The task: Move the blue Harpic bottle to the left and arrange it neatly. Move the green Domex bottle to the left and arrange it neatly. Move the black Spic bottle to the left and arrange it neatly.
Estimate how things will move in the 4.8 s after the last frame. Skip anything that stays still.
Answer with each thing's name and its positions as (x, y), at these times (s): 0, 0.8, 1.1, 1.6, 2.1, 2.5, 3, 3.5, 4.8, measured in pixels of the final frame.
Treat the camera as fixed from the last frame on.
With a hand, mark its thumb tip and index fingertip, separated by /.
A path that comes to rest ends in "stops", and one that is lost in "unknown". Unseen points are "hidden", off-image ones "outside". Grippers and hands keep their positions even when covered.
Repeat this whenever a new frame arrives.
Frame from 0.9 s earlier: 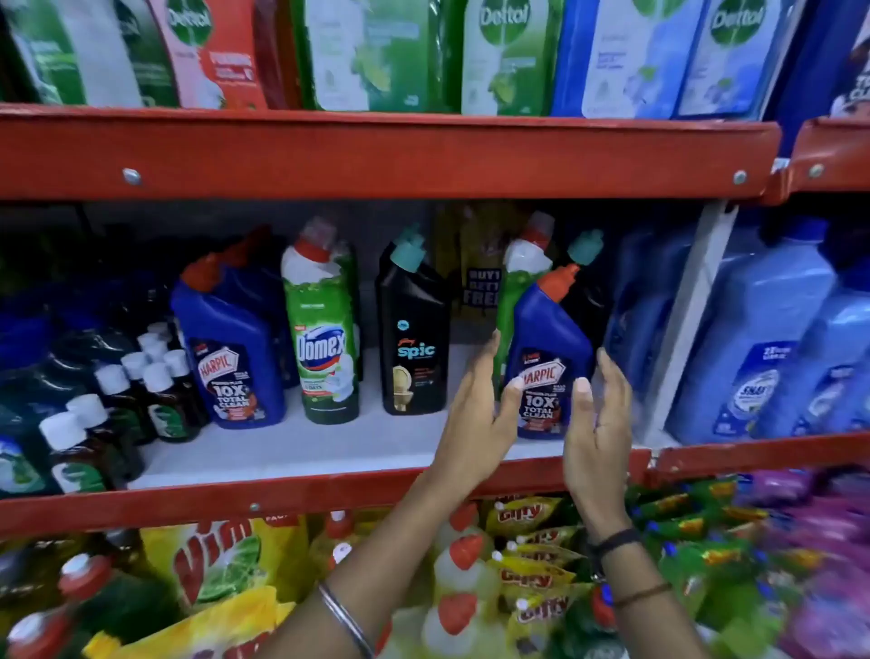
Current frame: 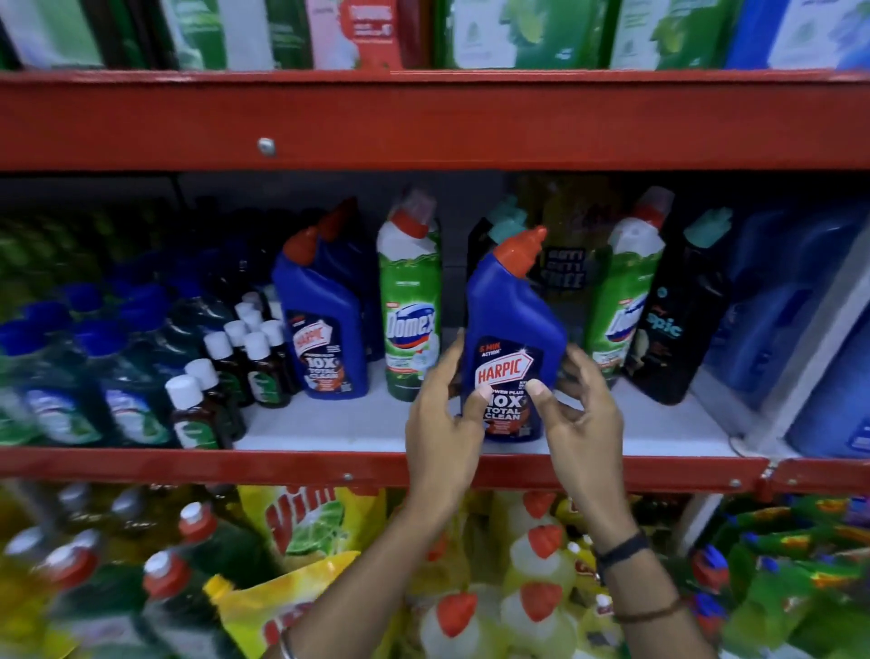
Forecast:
blue Harpic bottle: (511, 347) (297, 346) stops
green Domex bottle: (624, 296) (624, 296) (624, 296) (624, 296) (618, 290) (615, 303) (605, 311) (457, 320) (398, 325)
left hand: (485, 388)/(463, 332) (274, 387)/(246, 327) (276, 393)/(245, 333) (468, 381)/(460, 330) (597, 344)/(580, 301) (592, 346)/(577, 300) (588, 350)/(563, 302) (436, 369)/(410, 322) (594, 350)/(573, 309)
right hand: (532, 382)/(552, 345) (317, 375)/(342, 341) (319, 381)/(343, 345) (540, 369)/(543, 346) (628, 353)/(634, 317) (631, 351)/(644, 330) (610, 353)/(619, 333) (470, 371)/(476, 342) (653, 352)/(677, 328)

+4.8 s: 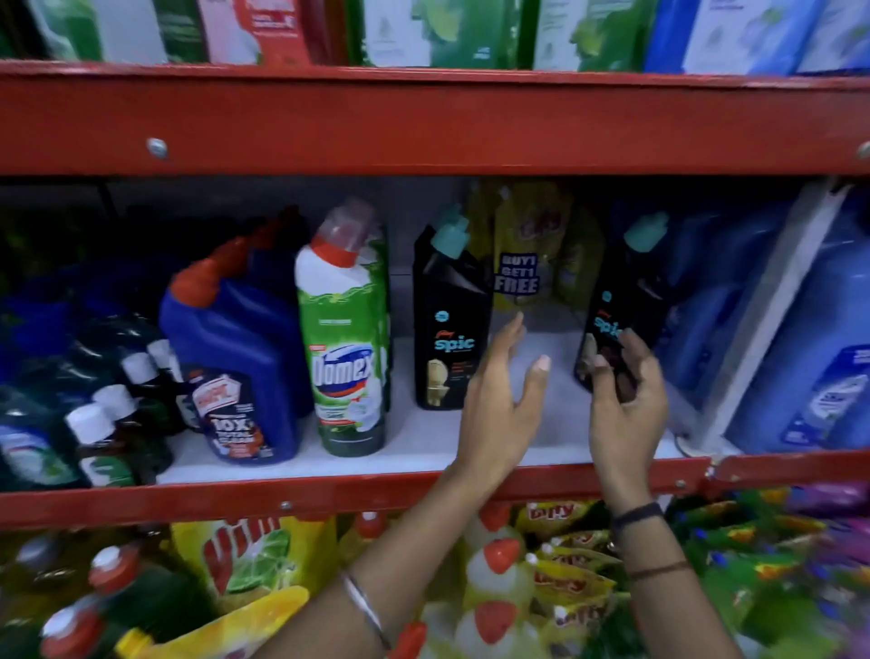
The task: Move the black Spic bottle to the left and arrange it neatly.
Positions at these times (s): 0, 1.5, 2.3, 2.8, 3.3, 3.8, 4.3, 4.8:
black Spic bottle: (624, 312) (466, 341) (457, 351) stops
left hand: (543, 358)/(522, 316) (446, 395)/(419, 342) unknown
right hand: (602, 357)/(625, 332) (480, 386)/(498, 343) (519, 376)/(494, 356) (500, 408)/(495, 370) (376, 397)/(362, 363) (366, 416)/(368, 374) (245, 410)/(278, 366) (242, 405)/(274, 369)

